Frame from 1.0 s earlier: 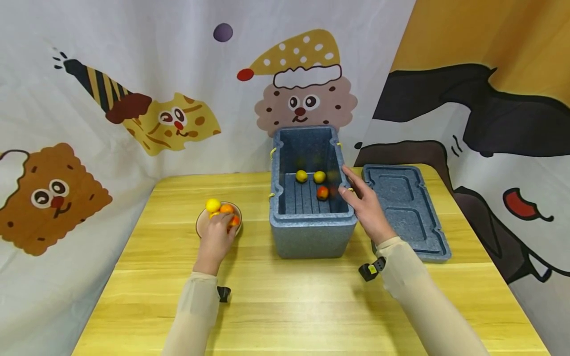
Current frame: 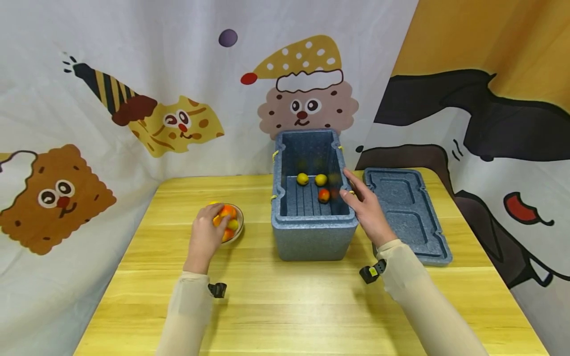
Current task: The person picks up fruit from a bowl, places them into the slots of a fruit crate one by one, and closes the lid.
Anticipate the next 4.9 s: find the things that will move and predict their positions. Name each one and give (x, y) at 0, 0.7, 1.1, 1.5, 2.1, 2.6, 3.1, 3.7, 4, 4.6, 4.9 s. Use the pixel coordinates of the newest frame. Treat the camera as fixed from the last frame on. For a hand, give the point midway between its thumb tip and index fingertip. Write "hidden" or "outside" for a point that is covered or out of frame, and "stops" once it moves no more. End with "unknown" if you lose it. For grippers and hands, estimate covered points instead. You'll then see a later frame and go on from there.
orange-red peach: (227, 213) (231, 186) (243, 167) (252, 152) (277, 122) (292, 125) (296, 131) (291, 135) (293, 205) stops
left hand: (228, 211) (230, 186) (241, 164) (251, 148) (276, 119) (291, 120) (296, 126) (293, 130) (287, 129) (284, 125) (270, 128)

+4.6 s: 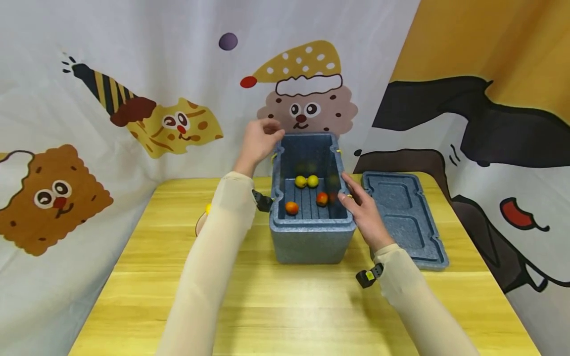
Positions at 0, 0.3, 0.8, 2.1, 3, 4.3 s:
left hand: (283, 128) (269, 131) (242, 156) (217, 218) (219, 226) (217, 221)

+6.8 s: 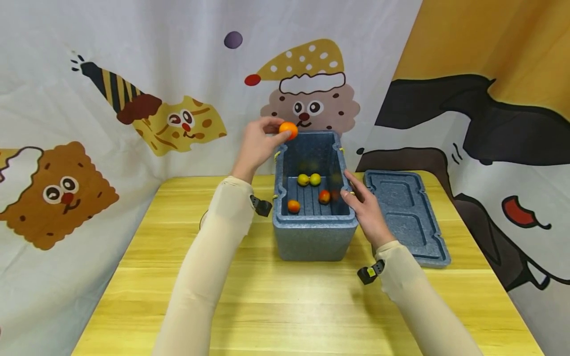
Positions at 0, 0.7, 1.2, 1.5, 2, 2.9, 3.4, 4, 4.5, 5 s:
orange-red peach: (289, 131) (301, 130) (302, 134) (300, 135) (299, 137) (310, 186) stops
left hand: (289, 128) (303, 126) (304, 130) (302, 133) (301, 133) (300, 130) (300, 132) (285, 137) (261, 154) (234, 176)

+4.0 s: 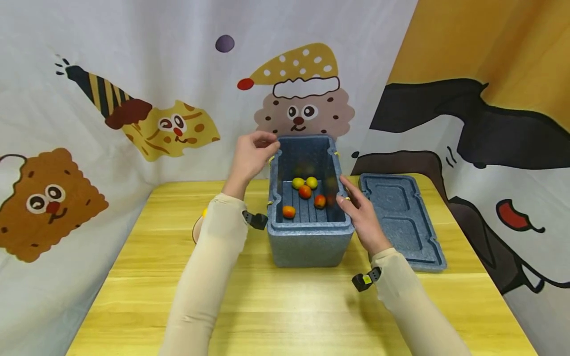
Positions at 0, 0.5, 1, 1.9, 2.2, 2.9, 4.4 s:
left hand: (279, 142) (255, 160) (227, 182) (206, 207) (210, 211) (211, 214) (208, 204)

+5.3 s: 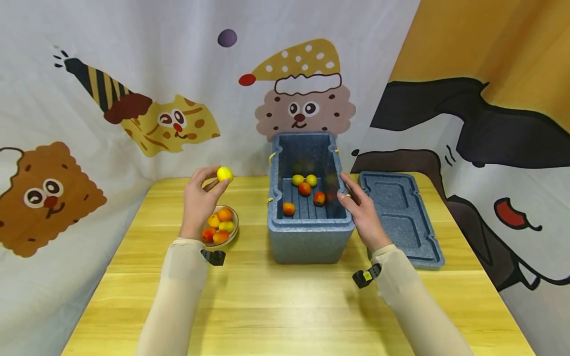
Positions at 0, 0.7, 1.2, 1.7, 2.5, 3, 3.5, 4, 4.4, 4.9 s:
yellow lemon: (224, 174) (253, 145) (278, 127) (291, 120) (299, 126) (296, 129) (297, 133) (301, 139) (327, 209) (327, 209)
left hand: (226, 174) (255, 144) (278, 126) (290, 118) (297, 124) (295, 128) (294, 131) (291, 129) (291, 128) (295, 126)

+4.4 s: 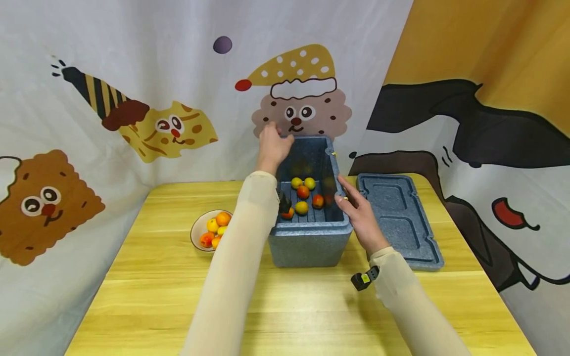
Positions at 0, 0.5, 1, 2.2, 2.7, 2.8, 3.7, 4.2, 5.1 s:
left hand: (288, 131) (291, 130) (289, 132) (238, 189) (223, 210) (223, 213) (224, 219) stops

